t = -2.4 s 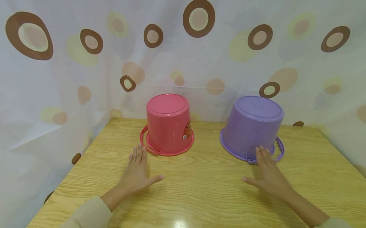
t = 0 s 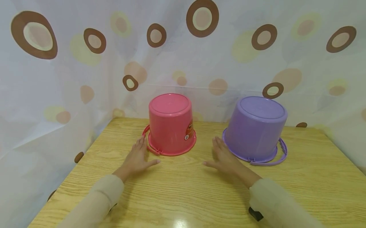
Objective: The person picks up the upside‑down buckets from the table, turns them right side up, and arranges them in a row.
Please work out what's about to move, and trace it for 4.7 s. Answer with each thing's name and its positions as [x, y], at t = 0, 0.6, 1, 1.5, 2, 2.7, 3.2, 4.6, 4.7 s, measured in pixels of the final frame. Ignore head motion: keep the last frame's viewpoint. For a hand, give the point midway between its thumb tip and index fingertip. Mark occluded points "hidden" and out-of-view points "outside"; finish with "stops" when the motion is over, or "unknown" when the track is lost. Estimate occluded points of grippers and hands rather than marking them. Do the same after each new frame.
pink plastic bucket: [171, 125] [171, 125] [171, 125] [171, 125] [171, 125] [171, 126] [172, 128] [174, 131] [174, 132]
left hand: [158, 147] [159, 144] [161, 143] [162, 144] [162, 145] [162, 148] [162, 151] [163, 155] unknown
right hand: [212, 149] [206, 145] [201, 146] unknown

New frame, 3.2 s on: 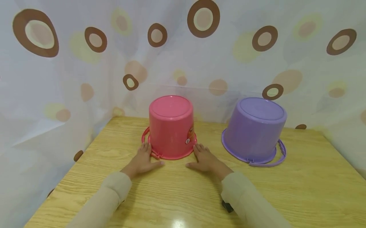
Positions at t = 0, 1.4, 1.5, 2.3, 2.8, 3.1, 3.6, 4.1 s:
right hand: [194, 153] [196, 157] [196, 157] [196, 160] [197, 162] unknown

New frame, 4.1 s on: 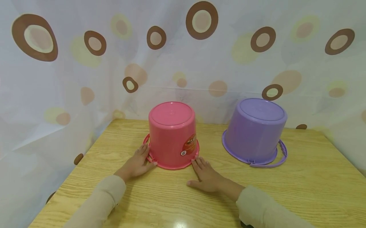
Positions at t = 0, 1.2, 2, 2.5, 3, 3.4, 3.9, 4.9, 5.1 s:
left hand: [158, 152] [152, 148] [150, 147] [154, 149] [158, 153] stops
right hand: [193, 168] [187, 173] unknown

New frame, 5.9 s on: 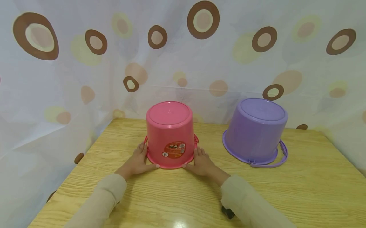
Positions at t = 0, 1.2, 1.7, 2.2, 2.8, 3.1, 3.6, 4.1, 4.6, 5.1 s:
pink plastic bucket: [170, 135] [170, 138] [170, 137] [170, 137] [170, 137] [170, 137] [171, 134] [171, 131] [171, 129] [172, 124]
right hand: [194, 153] [194, 155] [196, 151] [195, 150] [192, 150] [192, 150] [193, 149] [196, 146] [196, 144] [201, 136]

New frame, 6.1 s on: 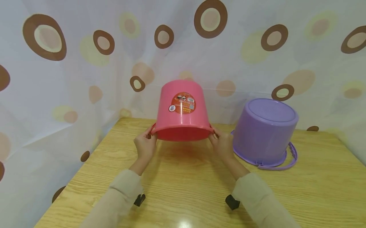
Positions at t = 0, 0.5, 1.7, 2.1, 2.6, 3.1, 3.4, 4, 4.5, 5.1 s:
pink plastic bucket: [183, 113] [182, 113] [181, 127] [182, 130] [182, 132] [183, 134] stops
left hand: [160, 128] [158, 123] [157, 116] [158, 114] [159, 113] [161, 113] [161, 113] [155, 119] [158, 126] [160, 123]
right hand: [212, 127] [215, 125] [214, 114] [215, 113] [214, 113] [214, 115] [214, 115] [217, 123] [214, 129] [213, 127]

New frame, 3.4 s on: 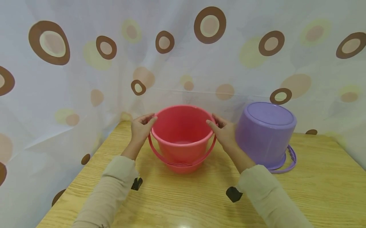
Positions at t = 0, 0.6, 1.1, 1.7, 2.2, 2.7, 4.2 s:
left hand: [162, 116] [156, 122] [159, 128] [160, 126] [160, 123] [161, 120] [162, 131]
right hand: [213, 117] [216, 126] [213, 131] [213, 129] [211, 126] [210, 124] [229, 137]

